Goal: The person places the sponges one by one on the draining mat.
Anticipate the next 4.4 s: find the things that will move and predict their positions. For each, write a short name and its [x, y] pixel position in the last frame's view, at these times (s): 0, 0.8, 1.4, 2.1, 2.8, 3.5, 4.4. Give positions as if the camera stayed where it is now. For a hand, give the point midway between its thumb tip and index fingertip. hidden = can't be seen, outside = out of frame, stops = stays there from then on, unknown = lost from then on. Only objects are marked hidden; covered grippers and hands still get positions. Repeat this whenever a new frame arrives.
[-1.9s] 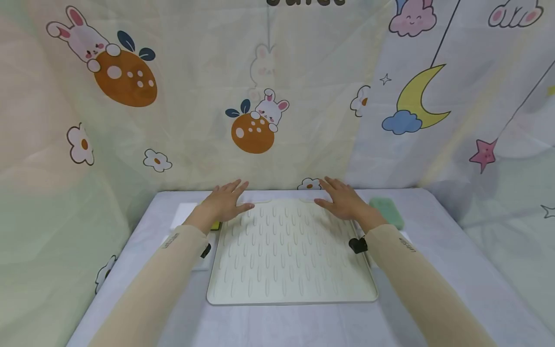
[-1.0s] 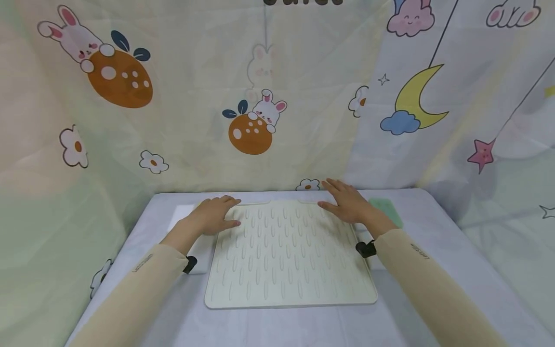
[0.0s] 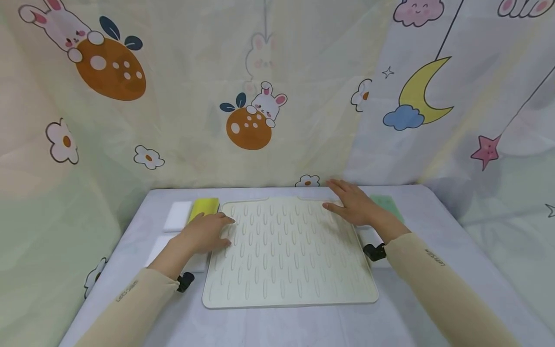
right hand: [328, 194] [343, 205] [354, 212] [355, 213] [355, 213] [354, 211] [345, 207]

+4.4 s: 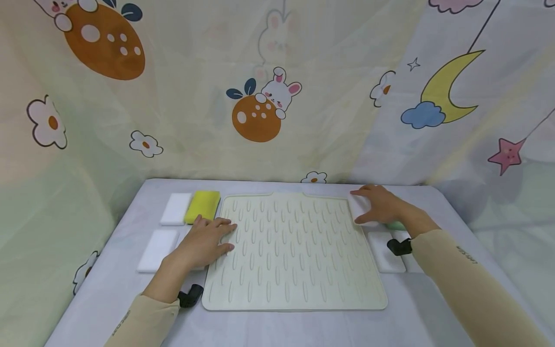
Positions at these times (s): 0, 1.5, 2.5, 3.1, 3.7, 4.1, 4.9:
white sponge: [362, 208] [344, 213] stops
right hand: [356, 208] [336, 212] [333, 214] [334, 214] [338, 214] [345, 215] [367, 232]

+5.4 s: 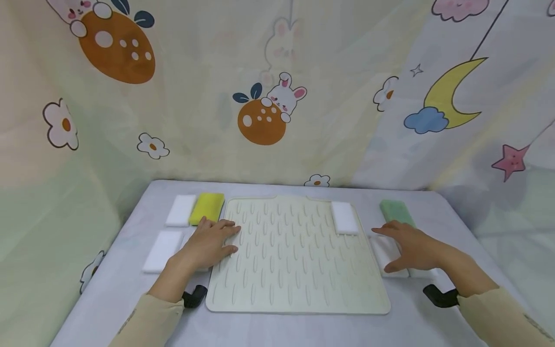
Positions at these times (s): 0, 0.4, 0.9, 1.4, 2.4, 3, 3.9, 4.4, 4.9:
white sponge: [389, 255] [389, 255] [388, 255] [388, 255] [389, 253] [386, 250] [374, 252] [367, 255] [360, 260]
right hand: [381, 252] [381, 256] [380, 258] [379, 257] [382, 254] [377, 251] [367, 254] [360, 256] [354, 261]

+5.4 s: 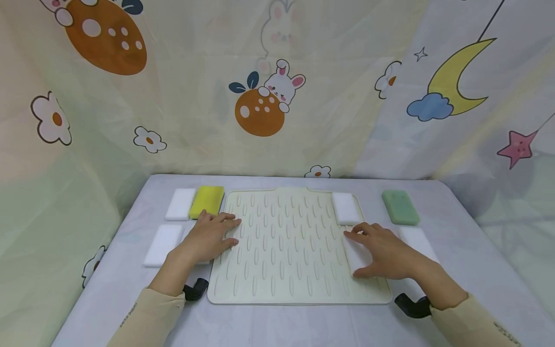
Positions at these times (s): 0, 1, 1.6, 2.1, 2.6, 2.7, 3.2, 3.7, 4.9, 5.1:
right hand: [352, 256] [350, 257] [351, 256] [354, 253] [364, 245] [366, 244] [380, 239] [394, 241] [412, 249] [411, 248]

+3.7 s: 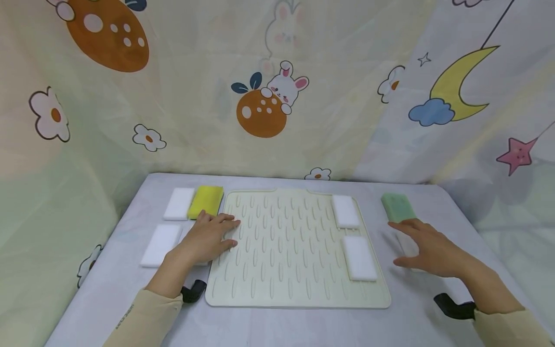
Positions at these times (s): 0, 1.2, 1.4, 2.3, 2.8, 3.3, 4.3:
white sponge: [414, 251] [414, 251] [414, 251] [414, 250] [412, 250] [408, 248] [398, 240]
right hand: [393, 245] [411, 253] [410, 252] [409, 253] [408, 252] [403, 249] [393, 241]

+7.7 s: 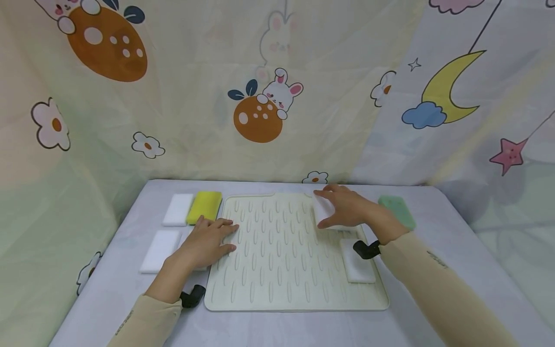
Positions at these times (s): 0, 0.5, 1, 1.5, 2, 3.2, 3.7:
white sponge: [326, 211] [319, 210] [316, 212] stops
right hand: [318, 209] [313, 208] [310, 211] stops

